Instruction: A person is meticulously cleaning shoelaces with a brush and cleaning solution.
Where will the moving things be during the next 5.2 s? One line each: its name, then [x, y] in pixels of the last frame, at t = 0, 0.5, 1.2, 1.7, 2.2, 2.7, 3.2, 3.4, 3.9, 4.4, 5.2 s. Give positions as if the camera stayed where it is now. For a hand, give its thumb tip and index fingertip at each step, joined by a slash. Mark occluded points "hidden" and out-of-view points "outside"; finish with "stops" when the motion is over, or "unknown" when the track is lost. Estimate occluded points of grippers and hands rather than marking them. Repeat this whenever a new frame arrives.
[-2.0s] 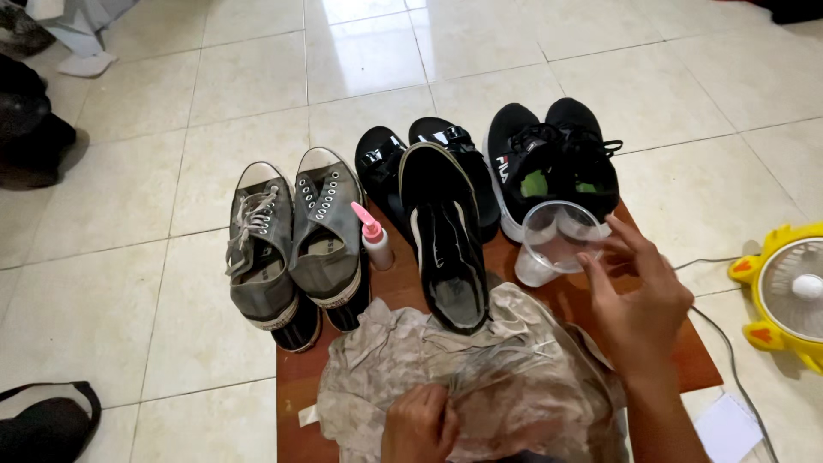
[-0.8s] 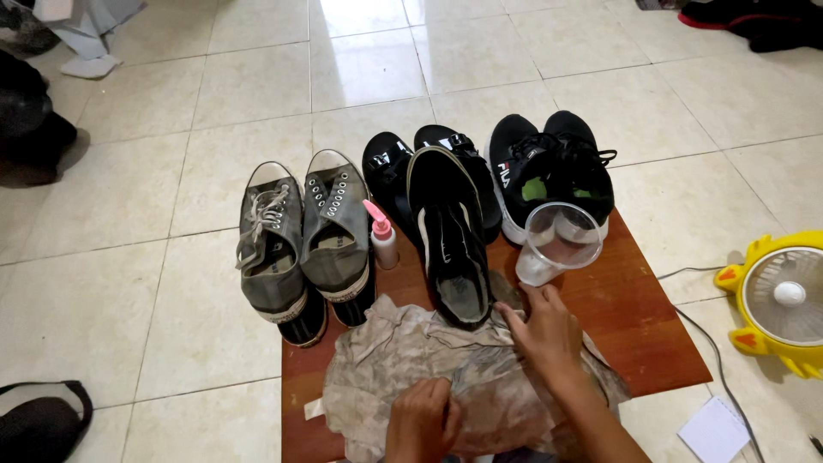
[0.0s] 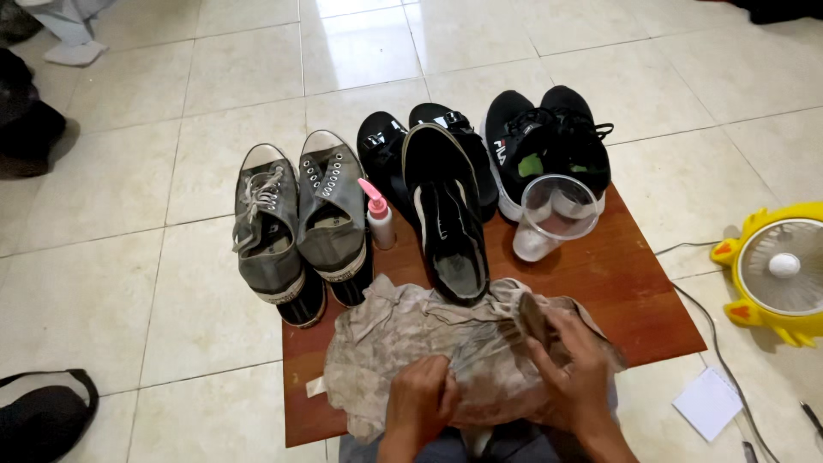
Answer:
small wooden scrub brush: [532, 320] [541, 300] [568, 325] [513, 349] [528, 336] [535, 331] [496, 356] [564, 317] [557, 313] [535, 319] [514, 334]
grey-white shoelaces: [478, 347] [486, 345] [513, 334] [483, 338] [498, 340] [496, 346] [512, 328] [497, 341] [488, 340] [482, 347] [467, 356]
left hand: [449, 377]/[443, 382] [450, 381]/[442, 389] [483, 356]/[473, 363] [468, 359]/[475, 338] [467, 363]/[474, 352] [461, 363]/[472, 359] [458, 360]/[464, 358] [454, 360]/[459, 358] [454, 351]/[452, 362] [453, 365]/[455, 387] [440, 358]/[442, 377]
right hand: [534, 335]/[545, 307] [546, 308]/[537, 276] [578, 322]/[539, 299] [503, 371]/[519, 336] [522, 351]/[526, 324] [529, 361]/[529, 336] [508, 371]/[504, 347] [557, 338]/[558, 318] [547, 336]/[547, 313] [528, 343]/[529, 318] [511, 361]/[507, 335]

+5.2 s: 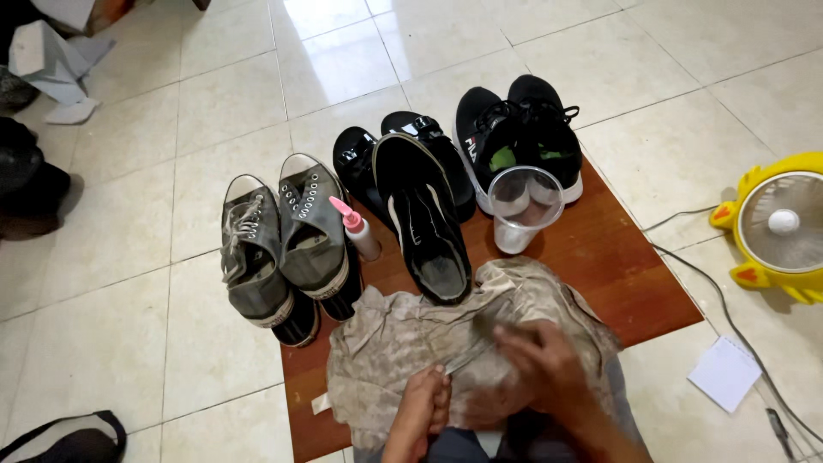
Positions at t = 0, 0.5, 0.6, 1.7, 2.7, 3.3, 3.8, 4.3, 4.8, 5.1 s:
small wooden scrub brush: [502, 332] [529, 312] [552, 294] [517, 320] [537, 315] [548, 339] [498, 351] [530, 330] [532, 335] [568, 310]
grey-white shoelaces: [465, 358] [476, 349] [481, 343] [473, 349] [483, 344] [470, 321] [472, 341] [489, 343] [496, 318] [500, 316]
left hand: [439, 363]/[442, 382] [438, 367]/[439, 386] [438, 367]/[439, 386] [440, 364]/[439, 383] [447, 362]/[447, 383] [444, 343]/[441, 367] [462, 344]/[456, 359] [481, 370]/[471, 306] [474, 342]/[477, 360] [467, 341]/[468, 339]
right hand: [503, 358]/[495, 334] [515, 353]/[517, 319] [538, 328]/[539, 303] [511, 344]/[512, 325] [531, 331]/[541, 298] [514, 340]/[525, 326] [467, 353]/[461, 336] [503, 349]/[495, 329] [518, 307]/[514, 300] [551, 295]/[559, 281]

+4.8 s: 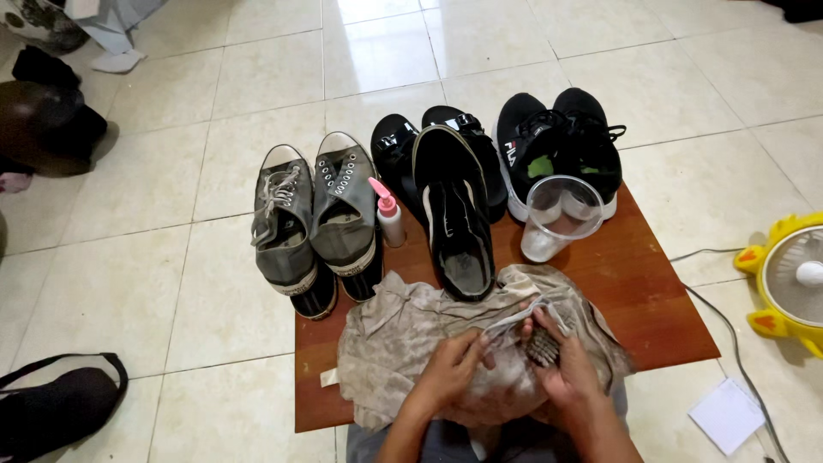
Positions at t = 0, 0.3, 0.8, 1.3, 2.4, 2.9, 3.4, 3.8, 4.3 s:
small wooden scrub brush: [545, 343] [586, 324] [499, 338] [498, 339] [559, 308] [577, 298] [583, 293] [568, 310] [538, 315]
grey-white shoelaces: [513, 320] [516, 319] [483, 335] [478, 356] [509, 337] [508, 334] [508, 336] [508, 340] [499, 340]
left hand: [489, 340]/[489, 358] [481, 338]/[482, 337] [480, 355]/[481, 355] [490, 382]/[485, 361] [481, 352]/[482, 355] [480, 350]/[477, 353] stops
right hand: [536, 313]/[532, 307] [572, 306]/[580, 294] [489, 349]/[491, 326] [501, 347]/[497, 336] [537, 322]/[537, 306] [560, 315]/[557, 298] [565, 309]/[563, 295] [556, 320]/[549, 301] [537, 327]/[523, 311]

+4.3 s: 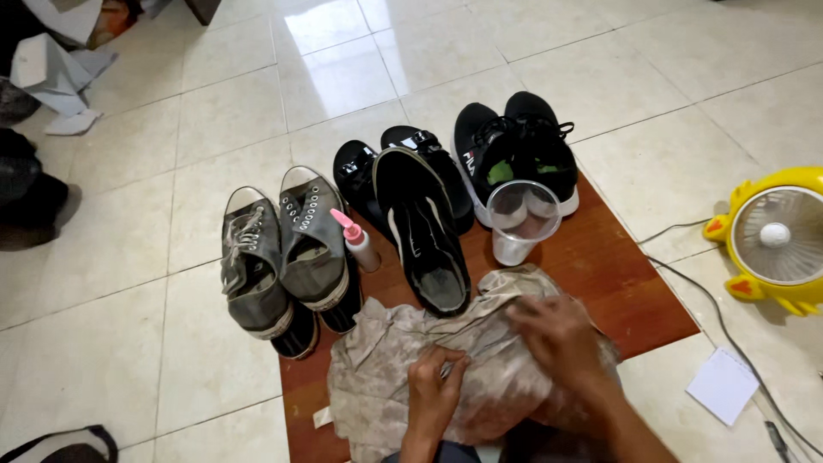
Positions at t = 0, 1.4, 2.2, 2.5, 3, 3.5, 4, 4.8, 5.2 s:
small wooden scrub brush: [517, 316] [523, 392] [540, 318] [535, 319] [545, 313] [487, 342] [499, 339] [486, 342] [490, 335]
grey-white shoelaces: [482, 347] [491, 343] [498, 337] [492, 341] [499, 338] [460, 362] [468, 356] [457, 365] [461, 362]
left hand: [464, 359]/[462, 360] [476, 354]/[475, 346] [471, 360]/[474, 369] [463, 362]/[467, 343] [468, 362]/[468, 351] [462, 358]/[463, 356] stops
right hand: [518, 328]/[501, 315] [528, 370]/[491, 371] [543, 299]/[533, 295] [532, 301]/[528, 291] [542, 299]/[540, 282] [487, 352]/[475, 331] [492, 354]/[490, 329] [499, 351]/[489, 338] [507, 347]/[496, 338]

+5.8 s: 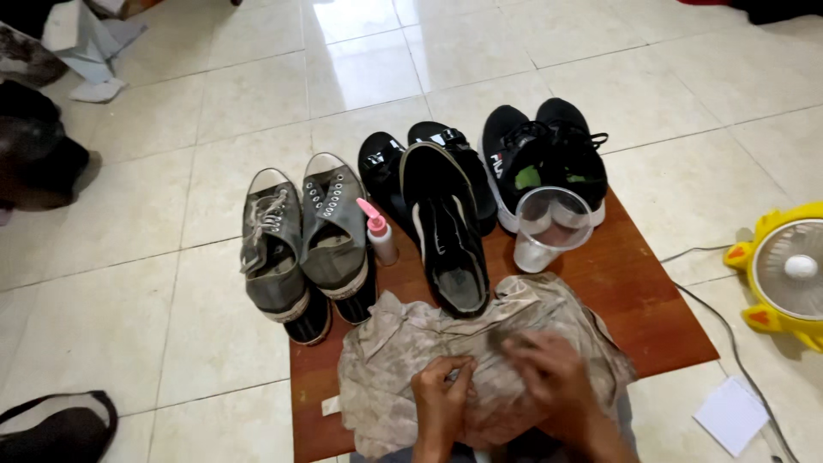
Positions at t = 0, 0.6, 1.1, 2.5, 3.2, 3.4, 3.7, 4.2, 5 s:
small wooden scrub brush: [509, 342] [555, 316] [549, 317] [515, 335] [561, 307] [499, 356] [561, 308] [560, 317] [556, 322]
grey-white shoelaces: [477, 361] [501, 348] [501, 350] [484, 359] [504, 345] [471, 367] [509, 343] [506, 350] [500, 355]
right hand: [516, 359]/[505, 347] [549, 335]/[544, 321] [549, 337]/[543, 323] [524, 355]/[511, 343] [554, 332]/[550, 312] [521, 362]/[504, 352] [556, 331]/[551, 310] [555, 332]/[545, 309] [545, 336]/[536, 319]

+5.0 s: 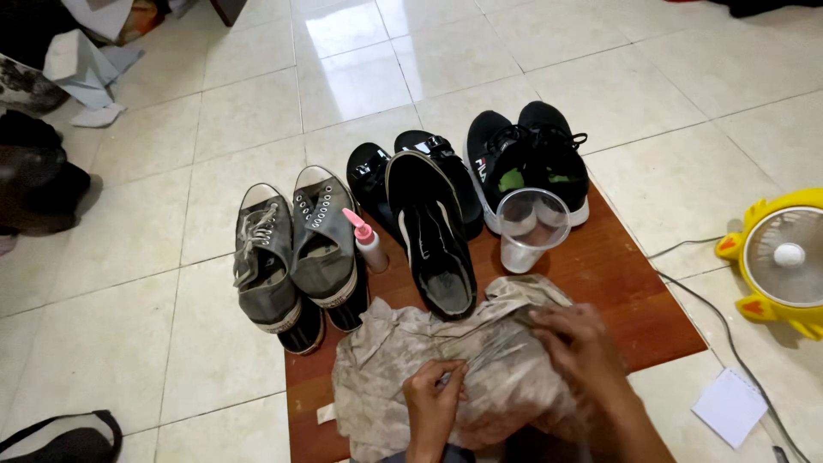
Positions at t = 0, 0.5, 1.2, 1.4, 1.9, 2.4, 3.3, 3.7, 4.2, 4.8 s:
small wooden scrub brush: [544, 320] [598, 321] [523, 357] [536, 349] [522, 358] [552, 336] [525, 331] [554, 303] [530, 315] [493, 354]
grey-white shoelaces: [491, 356] [495, 340] [484, 349] [492, 348] [484, 338] [489, 355] [490, 356] [498, 352] [493, 355] [475, 363]
left hand: [463, 366]/[467, 369] [451, 358]/[454, 355] [495, 355]/[487, 332] [491, 358]/[467, 310] [487, 343]/[486, 321] [443, 332]/[445, 303] [475, 364]/[475, 365] [473, 374]/[471, 379] [473, 371]/[473, 377] [467, 366]/[465, 383]
right hand: [534, 335]/[524, 319] [589, 334]/[581, 313] [491, 365]/[495, 357] [506, 351]/[511, 345] [494, 361]/[490, 350] [521, 336]/[523, 327] [522, 340]/[522, 314] [553, 330]/[543, 304] [529, 332]/[524, 307] [501, 366]/[492, 344]

